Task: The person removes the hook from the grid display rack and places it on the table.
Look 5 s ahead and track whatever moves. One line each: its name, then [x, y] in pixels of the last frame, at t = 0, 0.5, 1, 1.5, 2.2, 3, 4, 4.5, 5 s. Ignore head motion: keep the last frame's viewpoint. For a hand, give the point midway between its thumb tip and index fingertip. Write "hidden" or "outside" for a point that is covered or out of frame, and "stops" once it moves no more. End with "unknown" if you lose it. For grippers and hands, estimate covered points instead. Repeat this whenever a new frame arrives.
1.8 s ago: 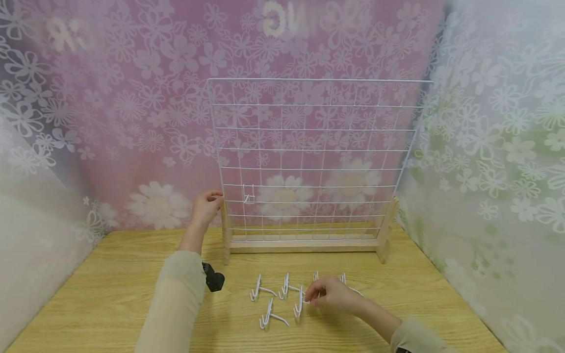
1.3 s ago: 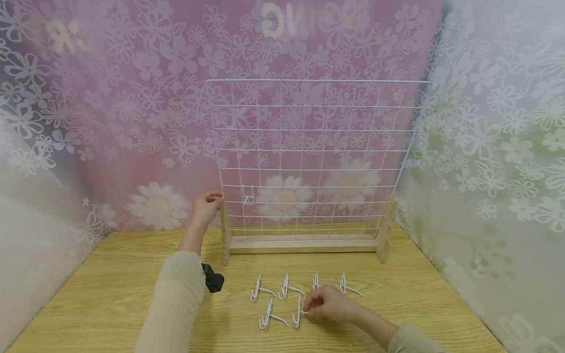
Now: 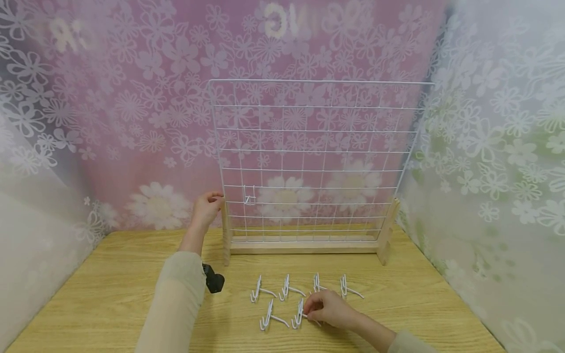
right hand: [311, 315] [312, 297] [310, 274] [304, 244] [286, 217] [266, 195] [252, 196] [254, 196] [257, 195]

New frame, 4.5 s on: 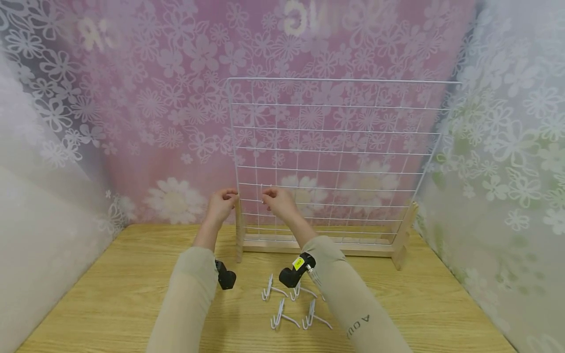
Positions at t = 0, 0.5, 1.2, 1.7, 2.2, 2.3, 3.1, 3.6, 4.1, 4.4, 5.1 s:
white metal display hook: [265, 195] [267, 193] [268, 191] [276, 201] [295, 209] [298, 213] [317, 231] [331, 246] [338, 266] [340, 290] [342, 317]
right hand: [268, 195] [271, 194] [274, 192] [285, 202] [304, 212] [308, 215] [327, 234] [343, 248] [350, 269] [354, 292] [355, 317]

